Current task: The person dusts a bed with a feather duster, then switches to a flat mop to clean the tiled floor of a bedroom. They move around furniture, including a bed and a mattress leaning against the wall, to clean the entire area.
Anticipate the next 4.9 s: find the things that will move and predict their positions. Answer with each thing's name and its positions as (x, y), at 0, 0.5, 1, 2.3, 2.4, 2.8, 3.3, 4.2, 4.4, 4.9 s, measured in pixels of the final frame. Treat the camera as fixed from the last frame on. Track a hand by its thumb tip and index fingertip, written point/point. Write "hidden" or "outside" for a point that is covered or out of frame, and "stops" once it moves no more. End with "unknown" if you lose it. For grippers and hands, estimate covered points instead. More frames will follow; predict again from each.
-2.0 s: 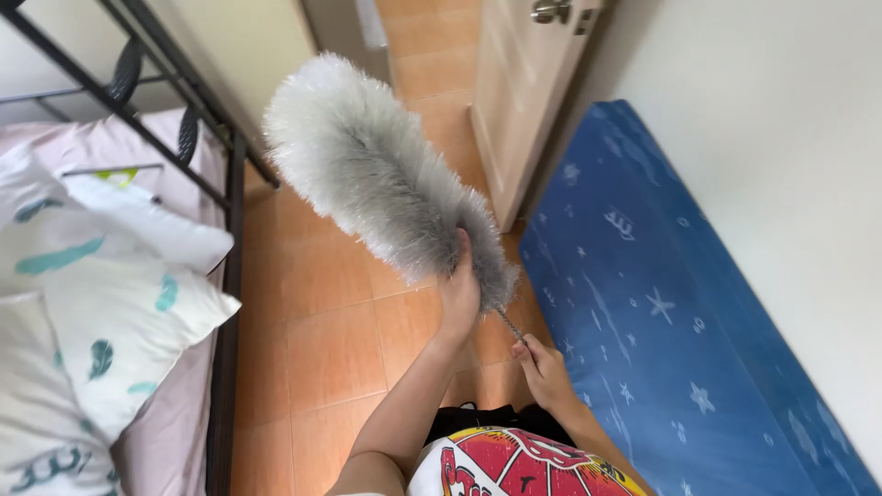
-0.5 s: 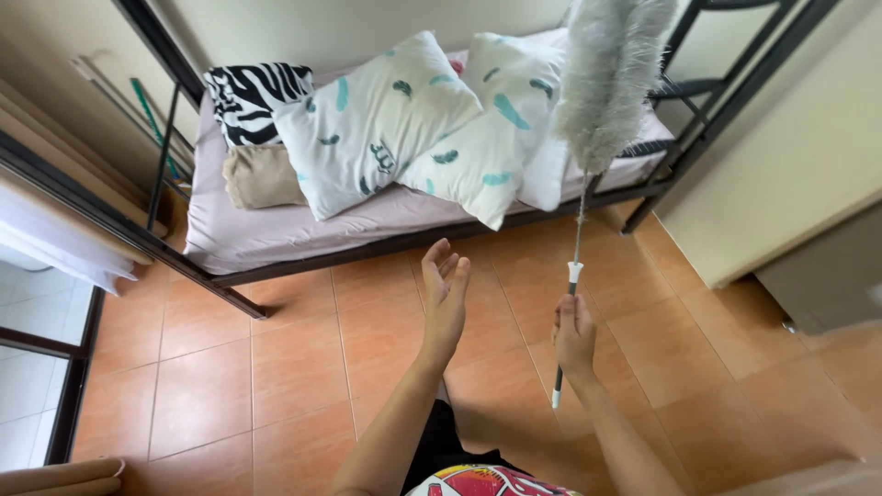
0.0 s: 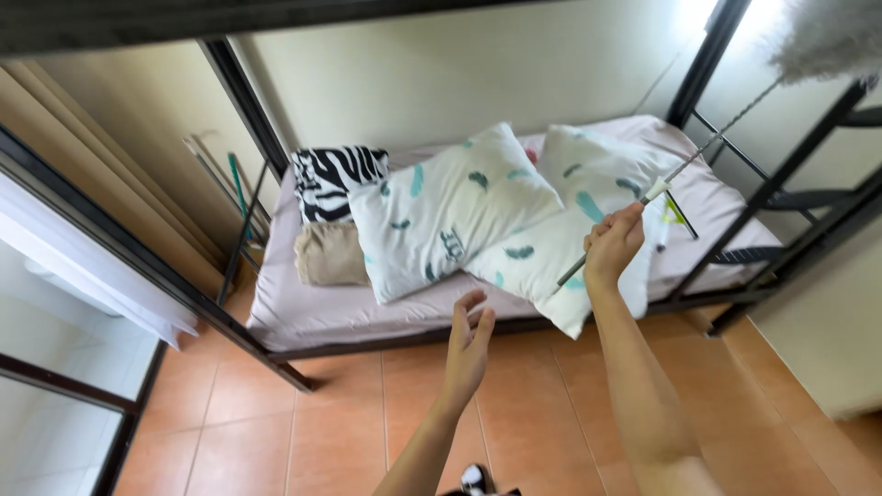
gray fluffy duster: (806, 55) (503, 16) (384, 46) (254, 82) (212, 124) (152, 123) (403, 36) (640, 150) (785, 266) outside
left hand: (489, 312)/(482, 293) (447, 254)/(444, 246) (433, 234)/(423, 232) (293, 218)/(285, 213) (292, 222)/(278, 217) (290, 234)/(297, 224) (333, 215)/(351, 217) (531, 326)/(536, 342) (582, 380)/(572, 391) (703, 421)/(687, 446)
right hand: (642, 205)/(615, 225) (536, 160)/(537, 166) (455, 162)/(457, 185) (317, 190)/(320, 208) (322, 213)/(331, 227) (321, 202)/(331, 214) (354, 181)/(350, 213) (567, 279)/(549, 306) (625, 343)/(609, 362) (752, 424)/(750, 416)

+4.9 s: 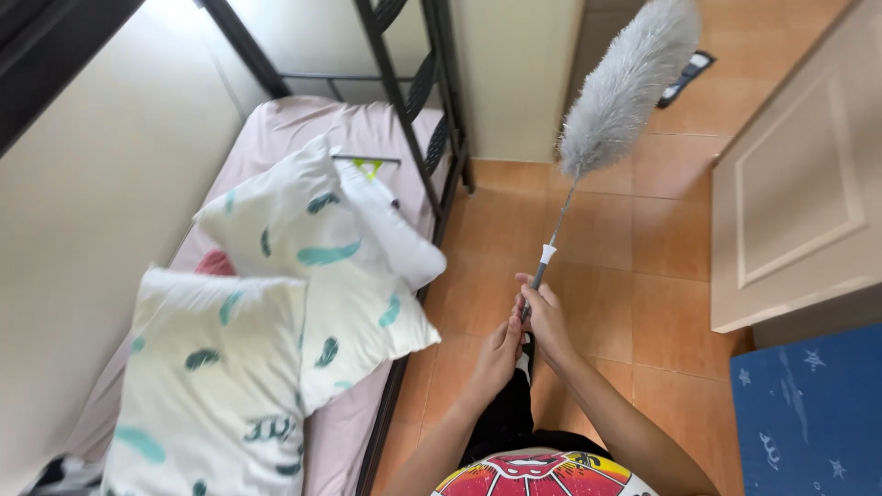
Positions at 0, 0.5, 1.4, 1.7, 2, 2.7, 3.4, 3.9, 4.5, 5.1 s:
gray fluffy duster: (604, 124) (663, 46) (712, 95) (793, 91) (774, 94) (660, 52) outside outside outside outside
left hand: (513, 319)/(526, 338) (547, 208)/(554, 207) (727, 103)/(727, 117) (829, 31)/(817, 72) (849, 40)/(839, 68) (697, 33)/(683, 54) outside outside outside outside
right hand: (526, 287)/(518, 279) (573, 174)/(574, 165) (689, 131)/(702, 126) (768, 113)/(773, 112) (783, 122)/(785, 127) (648, 109)/(656, 115) (659, 3)/(660, 10) outside outside outside

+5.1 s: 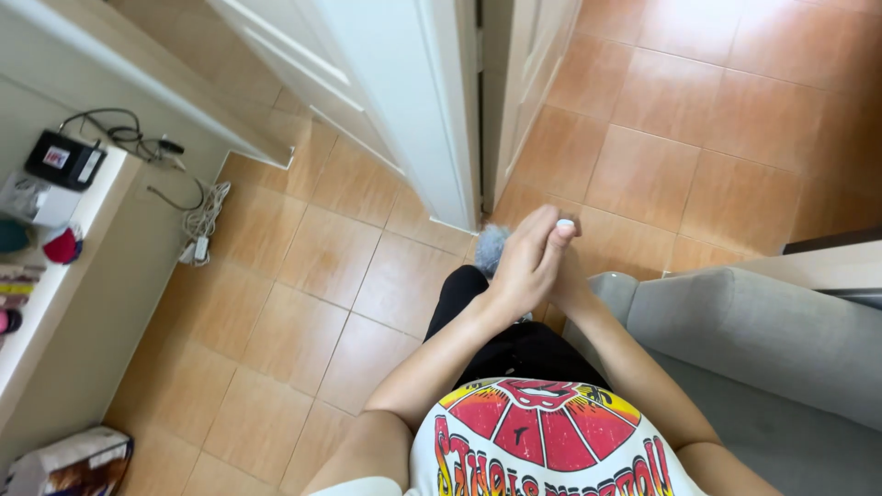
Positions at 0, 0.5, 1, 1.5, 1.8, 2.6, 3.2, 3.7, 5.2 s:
gray fluffy duster: (492, 249) (435, 305) (306, 364) (318, 385) (307, 402) outside outside outside (548, 463)
flat mop with gray pole: (594, 69) (594, 69) (594, 69) (594, 69) (594, 69) (594, 69) (594, 69) (594, 69) (489, 411)
left hand: (570, 224)/(567, 232) (497, 308)/(499, 302) (349, 411)/(357, 393) (309, 458)/(325, 439) outside/(329, 480) outside outside outside (605, 472)/(596, 464)
right hand: (519, 258)/(526, 239) (469, 290)/(477, 287) (350, 363)/(358, 356) (374, 381)/(386, 379) (352, 412)/(361, 400) outside/(407, 487) outside outside outside

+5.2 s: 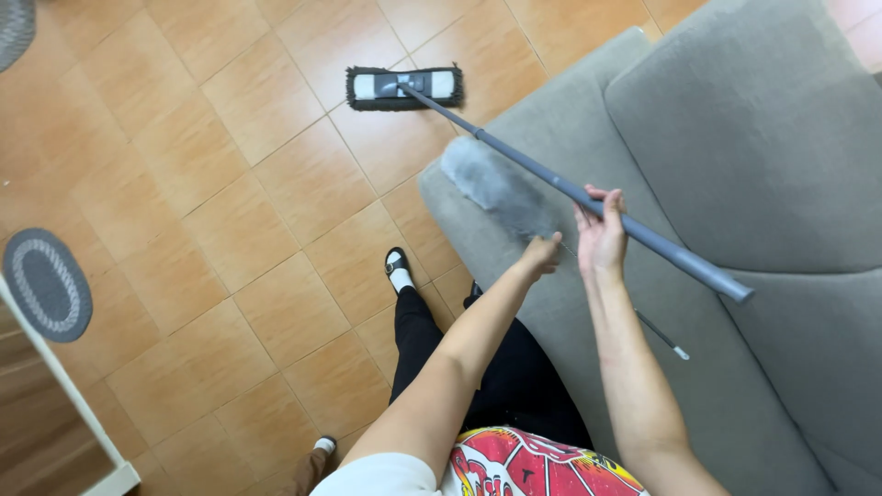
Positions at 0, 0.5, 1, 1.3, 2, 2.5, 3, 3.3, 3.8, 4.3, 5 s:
gray fluffy duster: (517, 204) (527, 173) stops
flat mop with gray pole: (496, 143) (459, 141) (417, 170) (354, 155) (285, 29) outside outside outside outside outside outside
left hand: (559, 233)/(548, 235) (511, 156)/(489, 146) (494, 169)/(474, 199) (448, 166)/(429, 194) (355, 80)/(347, 82) (346, 33)/(324, 51) outside outside outside outside outside
right hand: (619, 192)/(593, 197) (477, 224)/(503, 221) (457, 295)/(495, 279) (369, 228)/(409, 236) (260, 73)/(284, 95) (215, 11)/(235, 41) outside outside outside outside outside

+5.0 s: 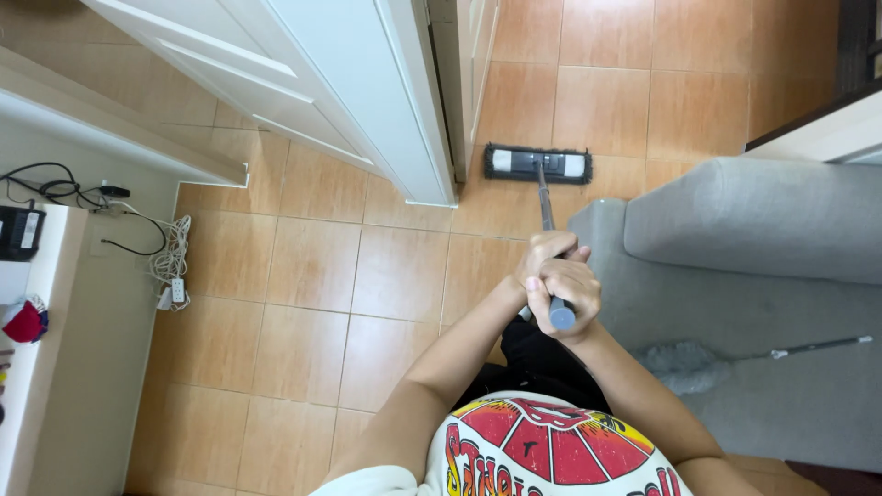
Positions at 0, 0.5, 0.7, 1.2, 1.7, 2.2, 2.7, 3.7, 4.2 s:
flat mop with gray pole: (546, 204) (596, 135) (609, 116) (631, 24) outside outside outside outside outside
left hand: (587, 252)/(560, 261) (641, 179)/(609, 194) (667, 151)/(633, 167) (695, 89)/(664, 91) outside outside outside outside outside
right hand: (534, 277)/(551, 297) (603, 187)/(621, 208) (635, 151)/(650, 169) (680, 34)/(704, 62) outside outside outside outside outside

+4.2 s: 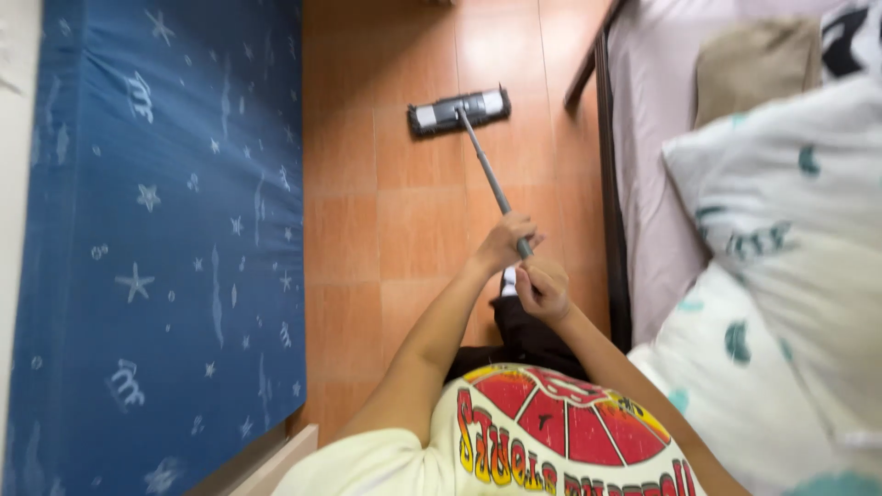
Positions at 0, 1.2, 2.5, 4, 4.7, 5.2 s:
flat mop with gray pole: (484, 161) outside outside outside outside outside
left hand: (543, 235)/(521, 239) outside outside outside outside outside
right hand: (521, 271)/(528, 288) outside outside outside outside outside

